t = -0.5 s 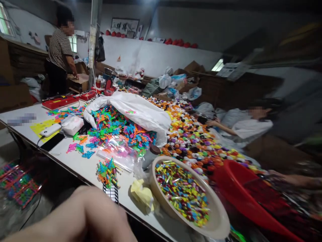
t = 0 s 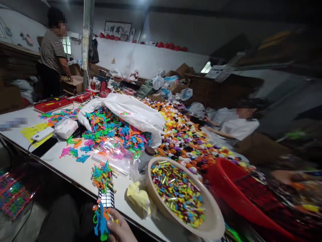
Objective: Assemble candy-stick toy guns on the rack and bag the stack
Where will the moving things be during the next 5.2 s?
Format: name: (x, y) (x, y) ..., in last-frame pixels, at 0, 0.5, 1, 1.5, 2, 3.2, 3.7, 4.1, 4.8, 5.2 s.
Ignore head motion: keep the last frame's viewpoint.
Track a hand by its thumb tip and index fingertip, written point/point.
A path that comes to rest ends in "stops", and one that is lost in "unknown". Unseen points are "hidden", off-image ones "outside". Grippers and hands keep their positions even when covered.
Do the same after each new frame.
bunch of blue, green and orange toy guns: (102, 220) (91, 214) (51, 204) (67, 205) (79, 204) (63, 225) (72, 229) (76, 206) (77, 209) (72, 211)
handful of candy sticks: (114, 220) (105, 216) (81, 205) (93, 205) (102, 205) (76, 207) (88, 211) (107, 196) (101, 199) (95, 202)
right hand: (107, 220)/(104, 212) (94, 215)/(96, 203) (71, 205)/(76, 201) (86, 198)/(90, 190) (97, 198)/(98, 184) (68, 208)/(68, 202) (75, 211)/(76, 206) (100, 192)/(101, 192) (94, 194)/(93, 196) (88, 196)/(89, 197)

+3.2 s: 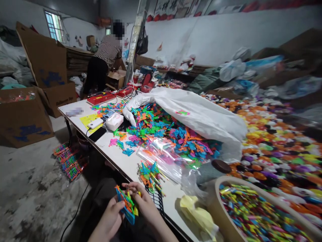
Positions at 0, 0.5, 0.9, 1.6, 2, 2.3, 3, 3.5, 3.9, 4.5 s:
bunch of blue, green and orange toy guns: (127, 204) (135, 211) (138, 193) (141, 197) (135, 196) (133, 195) (129, 194) (136, 193) (138, 201) (139, 203)
handful of candy sticks: (137, 194) (149, 202) (172, 197) (166, 198) (159, 198) (154, 197) (156, 209) (161, 208) (161, 205) (166, 203)
left hand: (126, 201)/(127, 192) (139, 209)/(139, 199) (141, 191)/(136, 182) (144, 194)/(138, 184) (138, 194)/(132, 185) (135, 193)/(129, 184) (132, 191)/(125, 185) (126, 189)/(128, 187) (130, 193)/(134, 191) (143, 198)/(135, 196)
right hand: (130, 192)/(129, 186) (139, 198)/(134, 192) (166, 191)/(161, 189) (161, 190)/(154, 191) (153, 189)/(149, 190) (149, 191)/(146, 194) (147, 201)/(142, 201) (150, 202)/(147, 204) (154, 201)/(147, 196) (162, 206)/(154, 189)

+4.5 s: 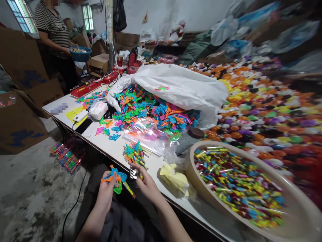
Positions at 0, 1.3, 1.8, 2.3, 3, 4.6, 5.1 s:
bunch of blue, green and orange toy guns: (115, 179) (117, 177) (117, 178) (122, 177) (119, 181) (113, 135) (113, 135)
handful of candy sticks: (139, 175) (134, 173) (147, 169) (141, 171) (133, 174) hidden hidden
left hand: (116, 175)/(114, 174) (118, 175)/(116, 174) (118, 175)/(117, 174) (121, 173)/(119, 172) (122, 179)/(119, 178) (103, 159)/(101, 154) (101, 174)/(103, 171)
right hand: (136, 178)/(129, 165) (130, 172)/(129, 169) (147, 168)/(145, 165) unknown

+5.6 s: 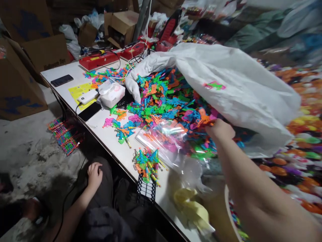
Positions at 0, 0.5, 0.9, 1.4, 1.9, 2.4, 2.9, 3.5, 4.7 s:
orange toy gun: hidden (214, 119) (132, 165) (121, 172) (125, 180) (127, 195) (126, 197) (127, 197) (115, 183)
blue and green toy guns: hidden hidden hidden (131, 187) (140, 198) (138, 223) (137, 212) (134, 210) (123, 193)
left hand: (99, 170)/(102, 167) (98, 169)/(101, 165) (135, 165)/(137, 161) (129, 175)/(126, 167) (135, 186)/(132, 172) (134, 210)/(134, 195) (135, 210)/(129, 192) (133, 208)/(128, 189) (122, 188)/(120, 178)

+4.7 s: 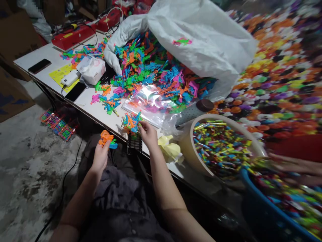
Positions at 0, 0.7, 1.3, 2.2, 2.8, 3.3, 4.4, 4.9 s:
orange toy gun: (106, 138) (103, 139) (114, 141) (120, 137) (117, 139) (118, 144) (113, 141) (95, 143)
blue and green toy guns: (113, 144) (119, 139) (117, 152) (117, 149) (116, 150) (120, 154) (117, 153) (132, 114)
blue-tipped candy stick: hidden hidden hidden (216, 142) (215, 147) (138, 152) (127, 151) (145, 115)
left hand: (111, 139)/(110, 135) (108, 140)/(104, 136) (119, 143)/(117, 141) (123, 141)/(121, 140) (123, 146)/(115, 139) (124, 154)/(117, 145) (116, 148)/(111, 143) (100, 147)/(96, 145)
right hand: (138, 126)/(137, 122) (120, 142)/(122, 141) (129, 157)/(121, 150) (212, 142)/(216, 136) (207, 149)/(205, 142) (136, 154)/(130, 148) (128, 155)/(121, 149) (143, 115)/(142, 111)

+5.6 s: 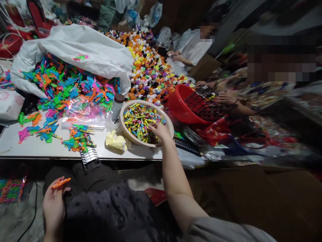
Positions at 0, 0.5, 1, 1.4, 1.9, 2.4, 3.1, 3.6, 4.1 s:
bunch of blue, green and orange toy guns: (48, 133) (48, 133) (48, 133) (48, 133) (48, 133) (48, 133) (48, 133) (48, 133) (54, 130)
orange toy gun: (61, 184) (68, 186) (70, 190) (69, 195) (70, 199) (76, 205) (87, 152) (79, 135) (81, 139)
yellow candy stick: (150, 127) (152, 126) (92, 176) (75, 186) (73, 194) (84, 201) (95, 151) (87, 131) (91, 133)
left hand: (62, 185)/(60, 180) (66, 182)/(53, 175) (63, 188)/(61, 188) (60, 198)/(57, 197) (61, 202)/(59, 201) (73, 205)/(70, 204) (71, 166)/(73, 167) (44, 130)/(37, 126) (52, 128)/(47, 123)
right hand: (149, 126)/(151, 128) (148, 124)/(150, 127) (92, 180)/(92, 177) (76, 190)/(71, 187) (75, 199)/(70, 196) (87, 207)/(85, 204) (96, 154)/(92, 150) (89, 133)/(85, 130) (134, 121)/(134, 118)

